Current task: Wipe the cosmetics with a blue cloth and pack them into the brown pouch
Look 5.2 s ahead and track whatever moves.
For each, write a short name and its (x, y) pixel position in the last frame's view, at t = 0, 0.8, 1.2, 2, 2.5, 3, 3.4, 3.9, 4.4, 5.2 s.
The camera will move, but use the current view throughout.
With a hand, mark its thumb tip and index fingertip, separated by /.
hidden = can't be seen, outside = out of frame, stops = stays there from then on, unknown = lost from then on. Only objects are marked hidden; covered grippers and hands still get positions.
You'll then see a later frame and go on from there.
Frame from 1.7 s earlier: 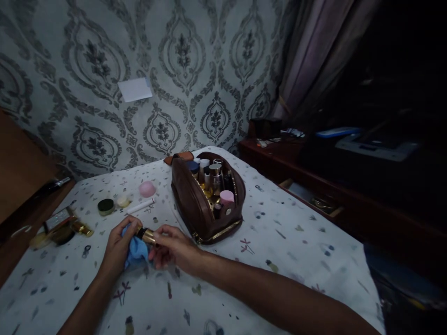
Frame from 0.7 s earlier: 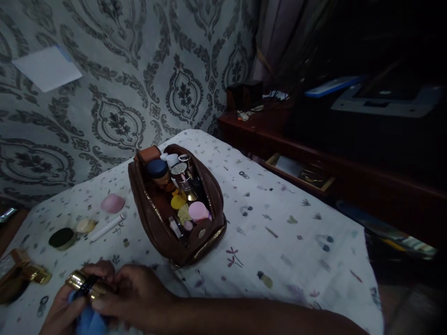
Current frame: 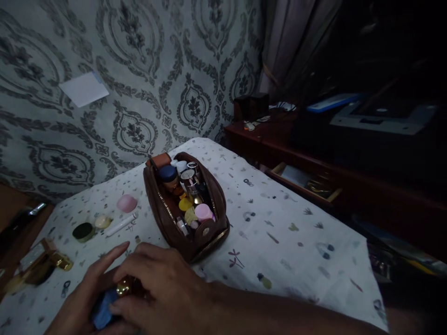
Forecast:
blue cloth: (104, 311) (161, 252) (162, 246) (162, 249) (162, 251) (153, 255) (153, 258) (121, 231) (121, 238) (99, 263)
short gold and black bottle: (126, 288) (181, 185) (168, 194) hidden hidden (174, 200) (174, 200) hidden hidden hidden
slim white cosmetic tube: (121, 224) (121, 224) (121, 224) (121, 224) (121, 224) (121, 224) (121, 224) (121, 224) (122, 238) (126, 264)
left hand: (129, 308)/(122, 245) (153, 248)/(163, 223) (154, 246)/(163, 217) (158, 244)/(166, 217) (159, 247)/(166, 219) (154, 247)/(153, 219) (150, 259)/(155, 248) (114, 235)/(120, 224) (116, 245)/(118, 234) (97, 266)/(103, 249)
right hand: (104, 309)/(106, 295) (180, 185)/(179, 185) (170, 195)/(165, 198) (169, 202)/(165, 204) (172, 191)/(160, 193) (185, 178)/(169, 182) (168, 261)/(137, 272) (137, 269)/(127, 271) (143, 244)/(134, 237) (135, 266)/(131, 263)

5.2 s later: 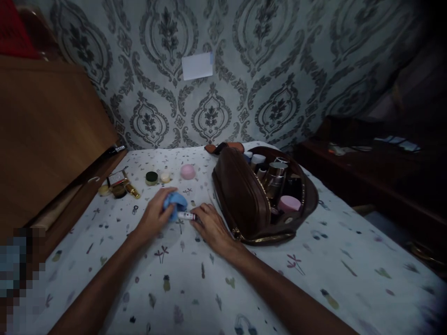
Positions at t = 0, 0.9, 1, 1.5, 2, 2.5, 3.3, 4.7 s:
blue cloth: (175, 203) (179, 216) (178, 215) (170, 221) (170, 219) (168, 219) (176, 214) (182, 219)
slim white cosmetic tube: (186, 216) (189, 217) (189, 217) (186, 218) (185, 219) (185, 219) (189, 228) (191, 216)
left hand: (174, 204)/(178, 195) (186, 219)/(184, 220) (185, 217)/(183, 222) (181, 210)/(180, 220) (180, 208)/(176, 220) (173, 197)/(176, 211) (187, 221)/(181, 220) (185, 204)/(178, 221)
right hand: (193, 221)/(190, 217) (195, 210)/(197, 218) (194, 211)/(197, 218) (193, 214)/(191, 213) (190, 218)/(190, 217) (189, 222)/(191, 221) (188, 220)/(194, 237) (194, 217)/(196, 214)

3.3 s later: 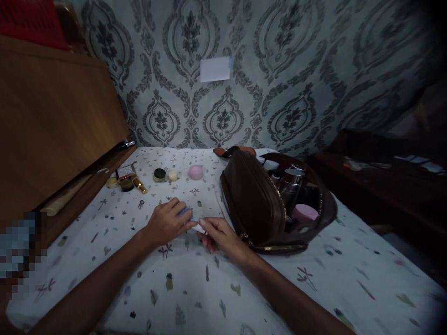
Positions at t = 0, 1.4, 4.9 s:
slim white cosmetic tube: (198, 227) (200, 215) (311, 189)
left hand: (196, 221)/(188, 219) (195, 202)/(186, 219) unknown
right hand: (197, 218)/(202, 237) (203, 216)/(205, 214) (320, 184)/(325, 198)

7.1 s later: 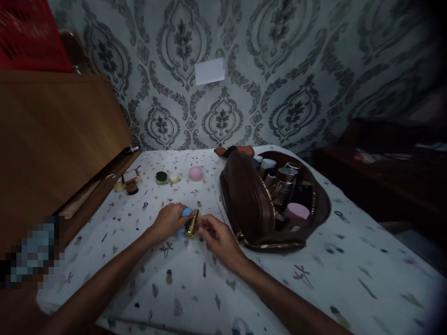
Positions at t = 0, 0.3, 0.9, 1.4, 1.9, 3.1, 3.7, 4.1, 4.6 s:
blue cloth: (185, 220) (192, 213) (190, 223) (181, 217) (184, 223) (176, 218) stops
slim amber bottle with gold cap: (192, 223) (194, 225) (196, 235) (193, 231) (198, 233) (198, 221) stops
left hand: (194, 211)/(184, 221) (195, 210)/(200, 205) (198, 215)/(193, 218) (191, 205)/(177, 218) (195, 214)/(188, 221) (188, 217)/(193, 208) (188, 209)/(182, 219) (187, 219)/(191, 209) (187, 213)/(187, 216)
right hand: (200, 228)/(196, 223) (192, 242)/(187, 232) (199, 240)/(194, 235) (200, 241)/(192, 225) (199, 241)/(194, 234) (201, 230)/(200, 219) stops

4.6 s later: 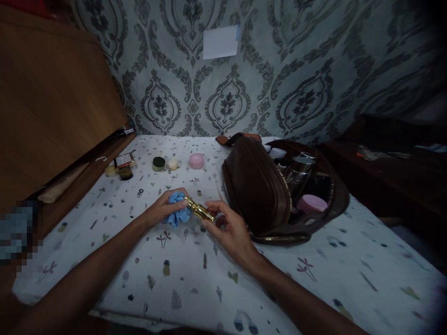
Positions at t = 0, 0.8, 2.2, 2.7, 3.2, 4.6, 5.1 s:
blue cloth: (178, 209) (178, 210) (179, 216) (192, 220) (190, 222) hidden hidden
slim amber bottle with gold cap: (198, 209) (196, 209) (196, 218) (201, 210) (203, 215) (206, 213) (207, 222)
left hand: (190, 201)/(188, 205) (190, 203)/(189, 205) (193, 200)/(190, 208) (202, 209)/(202, 199) (205, 210)/(206, 207) unknown
right hand: (205, 220)/(204, 207) (201, 216)/(201, 219) (199, 222)/(198, 227) (198, 224)/(197, 220) (197, 226)/(199, 209) (212, 218)/(209, 213) (199, 226)/(206, 218)

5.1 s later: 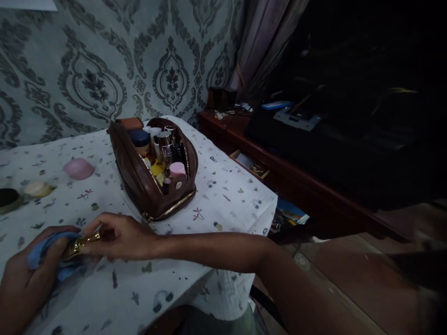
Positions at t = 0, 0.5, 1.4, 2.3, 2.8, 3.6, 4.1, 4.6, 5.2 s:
blue cloth: hidden (59, 255) (43, 261) (120, 192) (123, 194) (122, 199) (123, 201) stops
slim amber bottle with gold cap: (82, 245) (86, 241) (72, 246) (169, 156) (145, 119) hidden hidden hidden hidden
right hand: (63, 261)/(85, 240) (72, 244)/(87, 238) (70, 261)/(77, 244) (186, 142)/(177, 130) (145, 120)/(139, 116) (139, 144)/(130, 145) (137, 141)/(128, 142) unknown

